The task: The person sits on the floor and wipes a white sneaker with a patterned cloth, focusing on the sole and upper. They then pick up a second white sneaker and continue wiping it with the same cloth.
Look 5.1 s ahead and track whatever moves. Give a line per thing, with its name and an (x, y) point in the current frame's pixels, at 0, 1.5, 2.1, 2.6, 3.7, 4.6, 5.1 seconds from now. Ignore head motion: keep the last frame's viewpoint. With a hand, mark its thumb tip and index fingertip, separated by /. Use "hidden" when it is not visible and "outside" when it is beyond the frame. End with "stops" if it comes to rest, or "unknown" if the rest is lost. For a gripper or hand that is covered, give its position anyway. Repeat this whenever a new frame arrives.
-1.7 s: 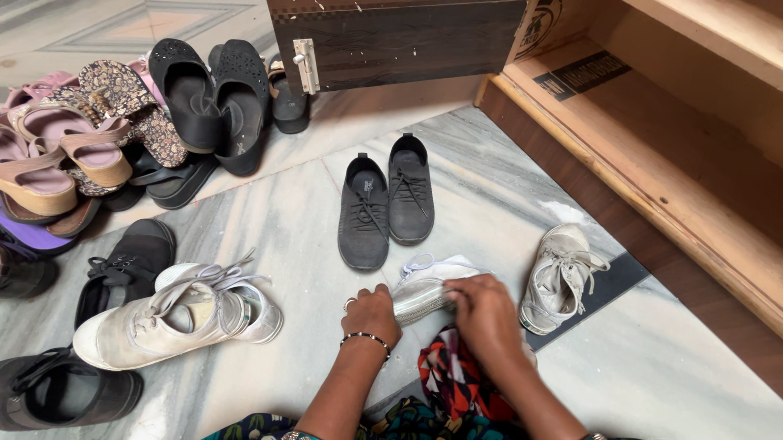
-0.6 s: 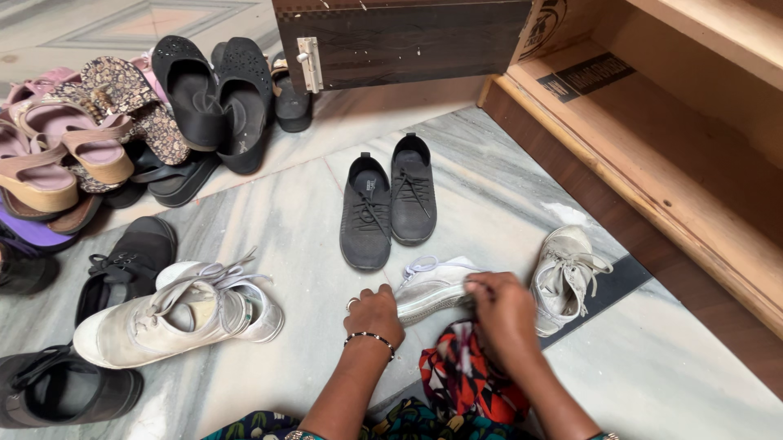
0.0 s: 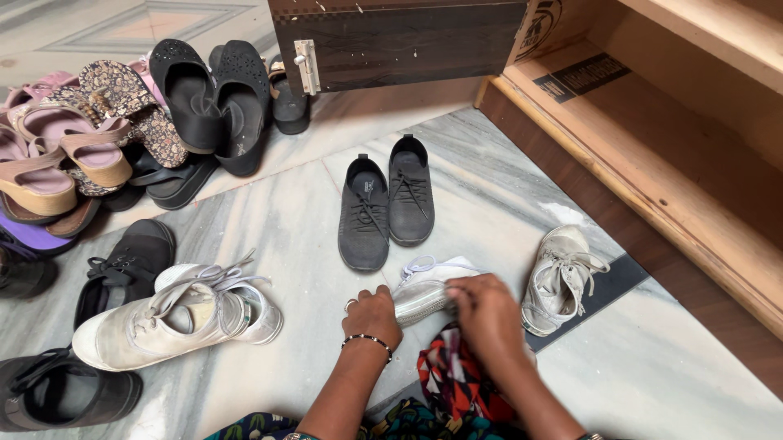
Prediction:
white sneaker: (426, 291) (434, 298) (457, 289) (457, 299) (411, 285) (449, 317) (444, 304)
red patterned cloth: (458, 376) (471, 365) (493, 350) (484, 371) (460, 336) (461, 375) (475, 382)
left hand: (392, 330)/(382, 301) (434, 334)/(433, 260) (471, 318)/(461, 282) (476, 330)/(466, 300) (431, 272)/(452, 314) (467, 273)/(449, 305) (430, 278)/(428, 297)
right hand: (453, 289)/(451, 286) (475, 295)/(470, 293) (552, 272)/(530, 258) (485, 325)/(490, 284) (460, 317)/(470, 296) (482, 304)/(473, 288) (480, 306)/(470, 292)

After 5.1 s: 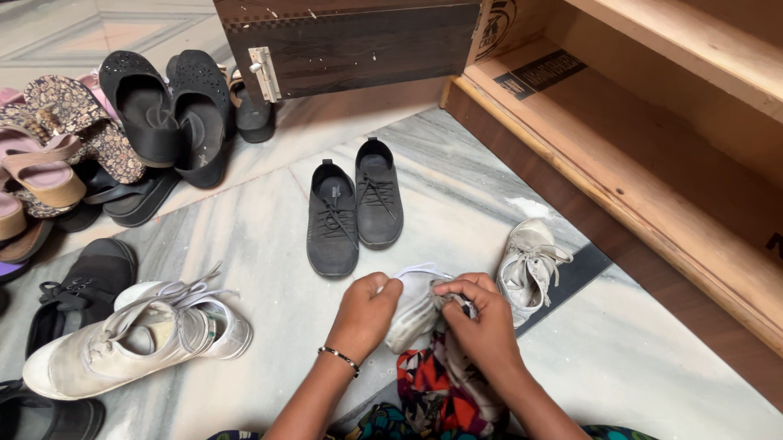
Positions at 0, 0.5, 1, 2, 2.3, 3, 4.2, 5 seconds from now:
left hand: (399, 280)/(398, 300) (399, 272)/(395, 311) (400, 275)/(397, 310) (400, 276)/(395, 311) (403, 276)/(401, 310) (400, 277)/(396, 310) (385, 265)/(395, 310) (376, 263)/(388, 308)
right hand: (449, 305)/(438, 292) (431, 303)/(425, 294) (425, 315)/(424, 305) (418, 326)/(418, 327) (437, 296)/(446, 297) (421, 317)/(427, 318) (427, 313)/(428, 313) (429, 308)/(428, 307)

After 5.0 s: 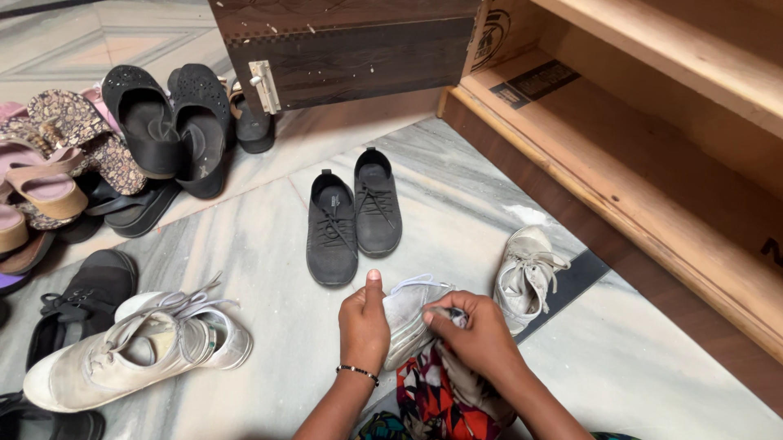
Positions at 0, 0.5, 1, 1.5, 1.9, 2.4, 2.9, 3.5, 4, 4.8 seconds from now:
red patterned cloth: (443, 391) (449, 385) (439, 389) (432, 392) (448, 384) (438, 387) (436, 391) (458, 376) (427, 395) (429, 389)
left hand: (374, 271)/(385, 316) (374, 269)/(378, 315) (361, 272)/(380, 309) (367, 272)/(382, 313) (378, 273)/(386, 319) (421, 303)/(392, 318) (414, 320)/(395, 308) (421, 354)/(417, 289) (417, 329)/(407, 292) (418, 344)/(410, 302)
right hand: (426, 316)/(426, 314) (445, 298)/(447, 293) (423, 314)/(422, 309) (404, 328)/(400, 321) (455, 290)/(455, 293) (428, 301)/(432, 300) (427, 312)/(430, 306) (465, 280)/(461, 286) (419, 326)/(411, 306) (439, 311)/(435, 298)

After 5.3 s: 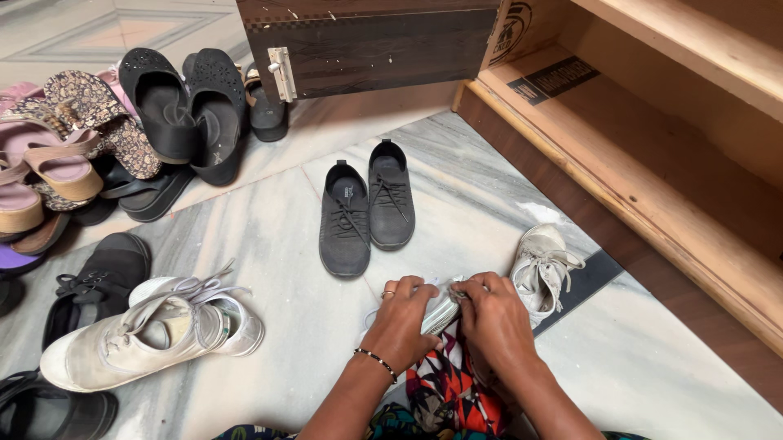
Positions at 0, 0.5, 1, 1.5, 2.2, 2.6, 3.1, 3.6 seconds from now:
white sneaker: (437, 313) (433, 310) (431, 304) (436, 305) (424, 302) (424, 320) (436, 313) (434, 315)
left hand: (434, 347)/(434, 296) (430, 343)/(428, 295) (429, 338)/(425, 289) (433, 338)/(431, 292) (440, 335)/(400, 287) (427, 323)/(405, 305) (431, 319)/(413, 296) (433, 318)/(408, 302)
right hand: (466, 301)/(460, 288) (462, 302)/(455, 294) (451, 318)/(435, 308) (453, 319)/(438, 307) (450, 311)/(455, 294) (445, 319)/(448, 307) (469, 302)/(467, 298) (451, 313)/(454, 302)

